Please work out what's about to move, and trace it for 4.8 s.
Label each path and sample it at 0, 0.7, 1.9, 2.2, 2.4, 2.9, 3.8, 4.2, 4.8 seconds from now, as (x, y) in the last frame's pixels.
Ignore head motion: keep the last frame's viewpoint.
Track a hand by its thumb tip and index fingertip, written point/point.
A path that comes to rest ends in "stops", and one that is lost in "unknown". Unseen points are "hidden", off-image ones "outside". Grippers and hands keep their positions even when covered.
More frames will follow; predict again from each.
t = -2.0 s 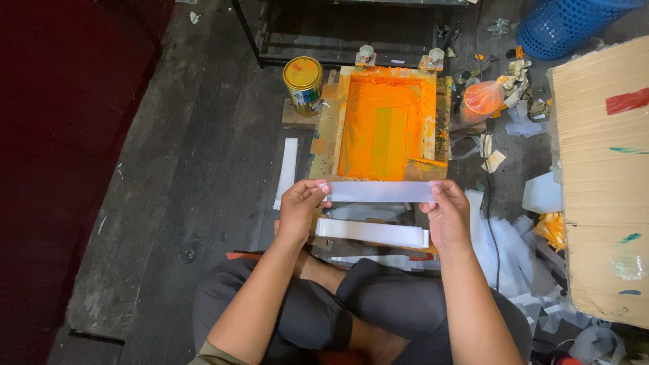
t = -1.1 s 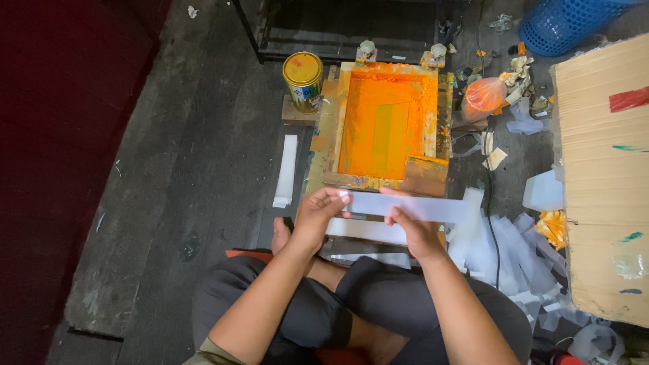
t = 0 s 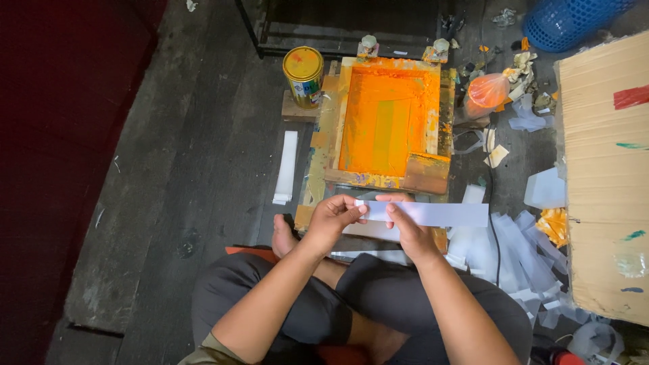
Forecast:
translucent white plastic strip: (423, 214) (389, 201) (355, 187) (336, 205) (331, 216) (333, 211) (363, 187) (363, 182) (370, 182)
left hand: (367, 208)/(364, 206) (336, 185)/(335, 186) (316, 182)/(328, 164) (367, 206)/(370, 186) (378, 217)/(379, 205) (371, 205)/(367, 202) (315, 173)/(328, 182) (315, 173)/(328, 177) (315, 176)/(316, 170)
right hand: (391, 208)/(380, 200) (410, 197)/(396, 191) (412, 193)/(405, 183) (389, 205)/(381, 196) (377, 213)/(368, 205) (382, 210)/(376, 201) (425, 191)/(421, 182) (420, 191)/(415, 182) (428, 190)/(422, 182)

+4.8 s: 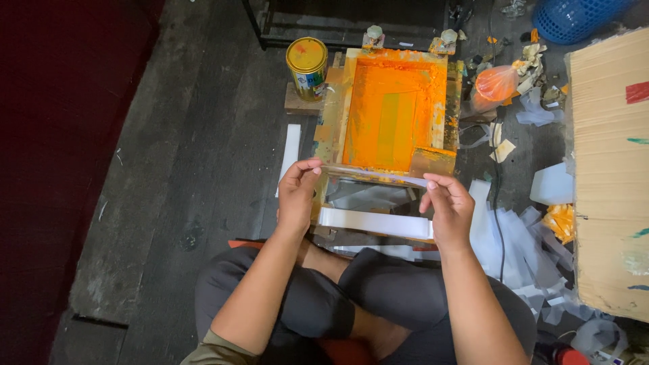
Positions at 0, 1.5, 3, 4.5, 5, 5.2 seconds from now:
translucent white plastic strip: (373, 175) (386, 177) (422, 213) (379, 192) (360, 187) (359, 184)
left hand: (318, 169)/(319, 163) (330, 176)/(328, 165) (376, 217)/(382, 204) (320, 166)/(326, 173) (299, 164)/(303, 173) (309, 165)/(305, 167)
right hand: (432, 183)/(426, 175) (438, 190)/(432, 167) (384, 213)/(377, 190) (406, 199)/(399, 183) (410, 195)/(402, 179) (412, 192)/(403, 178)

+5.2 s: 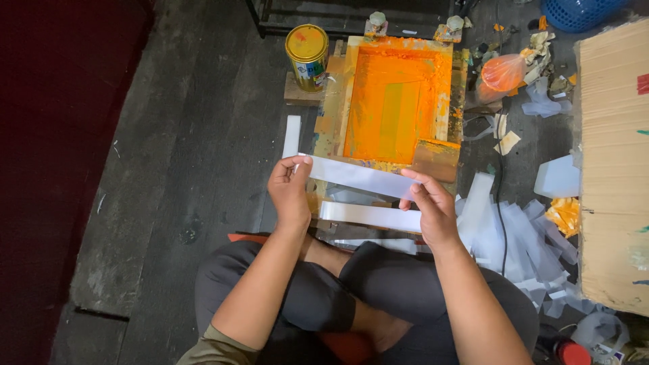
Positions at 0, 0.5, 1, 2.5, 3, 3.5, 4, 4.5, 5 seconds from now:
translucent white plastic strip: (360, 177) (360, 174) (359, 174) (342, 197) (340, 190) (357, 180) (365, 176) (368, 180) (402, 182)
left hand: (309, 158)/(305, 160) (313, 159)/(300, 150) (310, 158)/(303, 152) (374, 206)/(376, 198) (364, 190)/(357, 185) (340, 162)/(321, 169) (320, 157)/(326, 153) (326, 159)/(331, 154) (349, 189)/(351, 176)
right hand: (415, 187)/(406, 172) (417, 183)/(408, 169) (414, 184)/(408, 173) (380, 210)/(372, 193) (394, 203)/(387, 187) (409, 193)/(406, 181) (416, 190)/(413, 182) (407, 196)/(408, 194) (442, 177)/(444, 173)

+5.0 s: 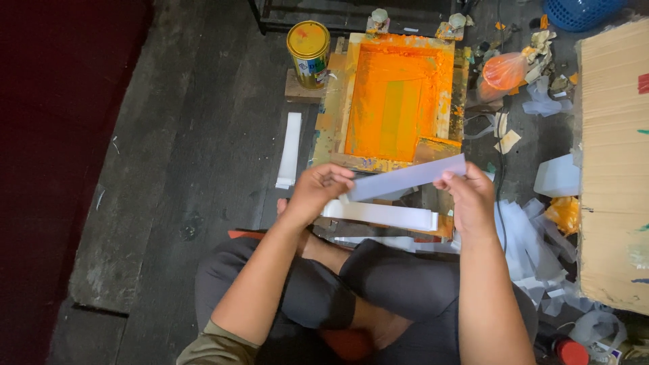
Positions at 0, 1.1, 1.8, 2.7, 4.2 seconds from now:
translucent white plastic strip: (404, 178) (380, 190) (367, 218) (381, 147) (386, 144)
wooden screen printing frame with orange ink: (399, 103) (399, 103) (401, 91) (412, 68) (409, 72)
wooden squeegee: (438, 152) (438, 152) (453, 132) (477, 93) (472, 99)
left hand: (351, 185)/(353, 172) (374, 221)/(383, 204) (359, 239)/(368, 221) (385, 194)/(381, 172) (392, 187)/(391, 161)
right hand: (444, 174)/(445, 170) (418, 185)/(420, 133) (424, 164)/(429, 137) (441, 123)/(447, 106) (438, 130)/(445, 114)

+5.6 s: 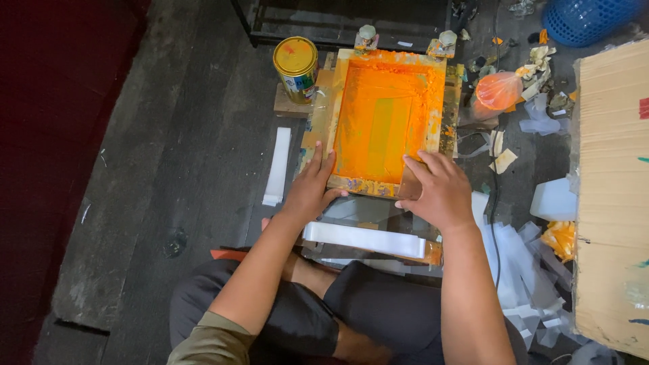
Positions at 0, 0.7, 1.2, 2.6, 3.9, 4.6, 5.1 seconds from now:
wooden squeegee: (420, 179) (415, 186) (394, 128) (381, 172) (384, 123) (373, 175) (384, 129)
left hand: (347, 193)/(332, 152) (353, 194)/(330, 142) stops
right hand: (401, 205)/(406, 160) (410, 196)/(402, 173) (393, 142)/(380, 120) (379, 176)/(366, 166) (382, 132)/(371, 119) (373, 186)/(363, 174) (377, 140)/(372, 116)

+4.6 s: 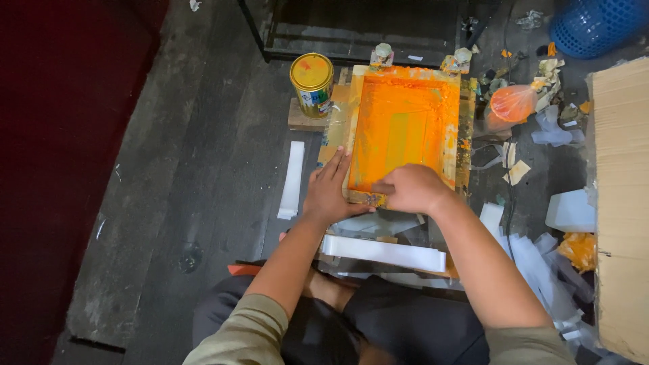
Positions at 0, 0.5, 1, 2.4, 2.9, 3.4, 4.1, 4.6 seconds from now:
wooden squeegee: (392, 189) (399, 141) (395, 187) (404, 135) (394, 192) (404, 146) (405, 146) (397, 169)
right hand: (393, 199)/(381, 187) (393, 153)/(387, 129) (399, 197)/(388, 191) (402, 147)/(390, 127) (394, 201)/(377, 186) (399, 158)/(390, 141) (397, 152)/(397, 157) (395, 184)/(382, 161)

